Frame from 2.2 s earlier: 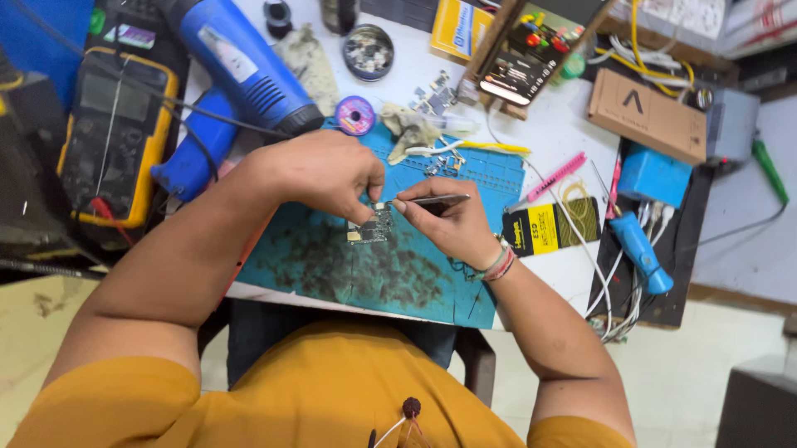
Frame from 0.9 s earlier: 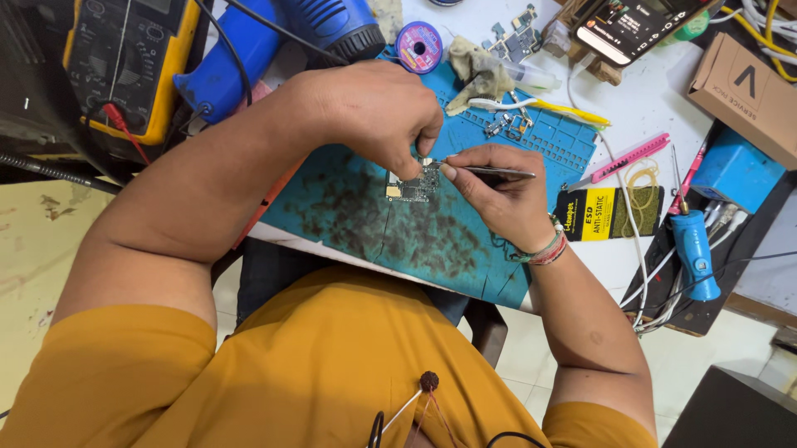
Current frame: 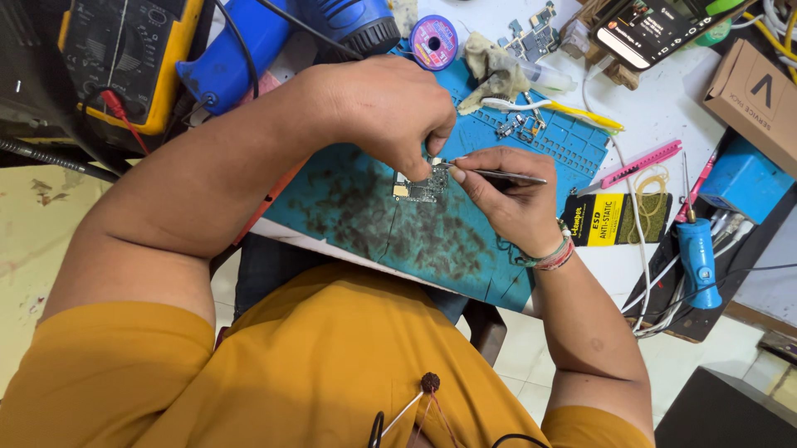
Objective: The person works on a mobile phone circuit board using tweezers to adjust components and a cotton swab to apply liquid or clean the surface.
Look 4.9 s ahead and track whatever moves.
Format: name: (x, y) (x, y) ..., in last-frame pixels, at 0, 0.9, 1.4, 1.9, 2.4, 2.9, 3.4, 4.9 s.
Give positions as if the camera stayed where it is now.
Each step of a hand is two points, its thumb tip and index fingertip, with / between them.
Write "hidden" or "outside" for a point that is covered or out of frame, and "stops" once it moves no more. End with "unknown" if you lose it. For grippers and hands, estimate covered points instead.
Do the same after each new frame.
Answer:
metal tweezers: (498, 174) (498, 172) (494, 172) (497, 173) (500, 173) (546, 173) hidden hidden
left hand: (412, 171)/(422, 148) (413, 169)/(420, 148) (413, 172)/(419, 150) (413, 170)/(420, 150) (413, 170)/(423, 148) (414, 166)/(423, 146) (423, 169)/(432, 148) (443, 164)/(449, 137)
right hand: (449, 166)/(449, 156) (451, 164)/(451, 153) (438, 155)/(439, 144) (443, 159)/(444, 148) (448, 167)/(453, 156) (517, 163)/(499, 155) (738, 224)/(724, 217) (723, 220)/(681, 216)

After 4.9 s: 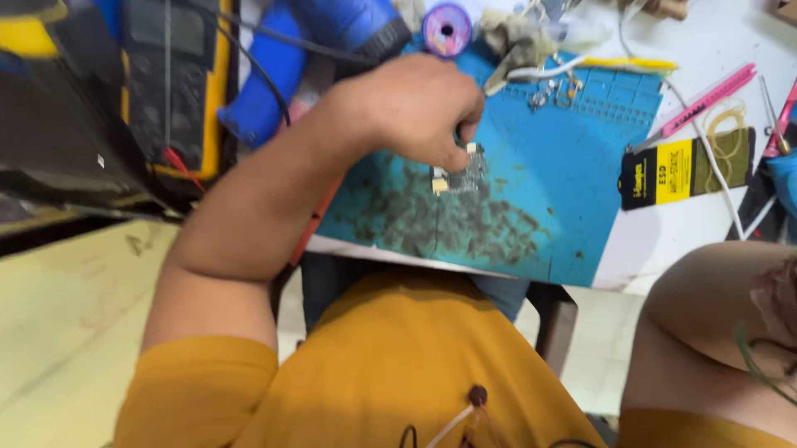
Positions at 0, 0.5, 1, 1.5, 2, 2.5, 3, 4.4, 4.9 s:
metal tweezers: hidden (560, 129) (533, 135) (521, 141) stops
left hand: (454, 160)/(456, 133) (439, 166)/(444, 146) (437, 170)/(444, 149) stops
right hand: outside/(762, 143) (563, 98)/(525, 130) (499, 153)/(492, 134) (488, 161)/(481, 149) (492, 156)/(487, 148) stops

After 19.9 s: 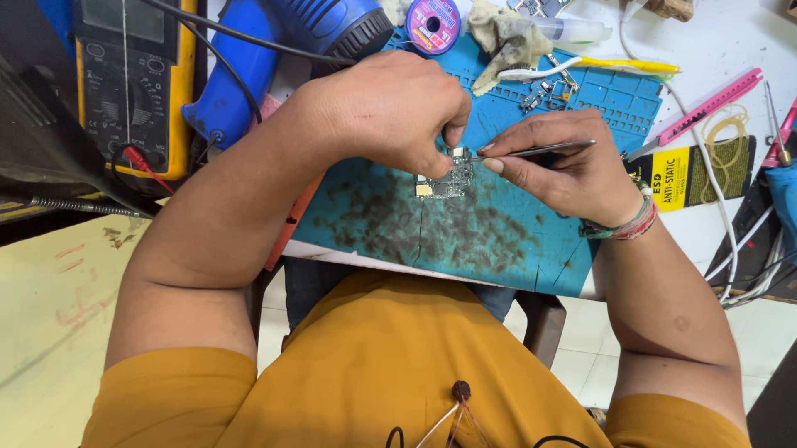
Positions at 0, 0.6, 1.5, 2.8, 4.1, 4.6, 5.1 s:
metal tweezers: (536, 151) (537, 152) (548, 151) (552, 148) (532, 153) (532, 156) (580, 134)
right hand: (497, 166)/(493, 156) (500, 167)/(493, 156) (501, 156)/(502, 142) (502, 158)/(500, 141) (485, 166)/(484, 153) (487, 168)/(485, 154) (535, 133)/(523, 122)

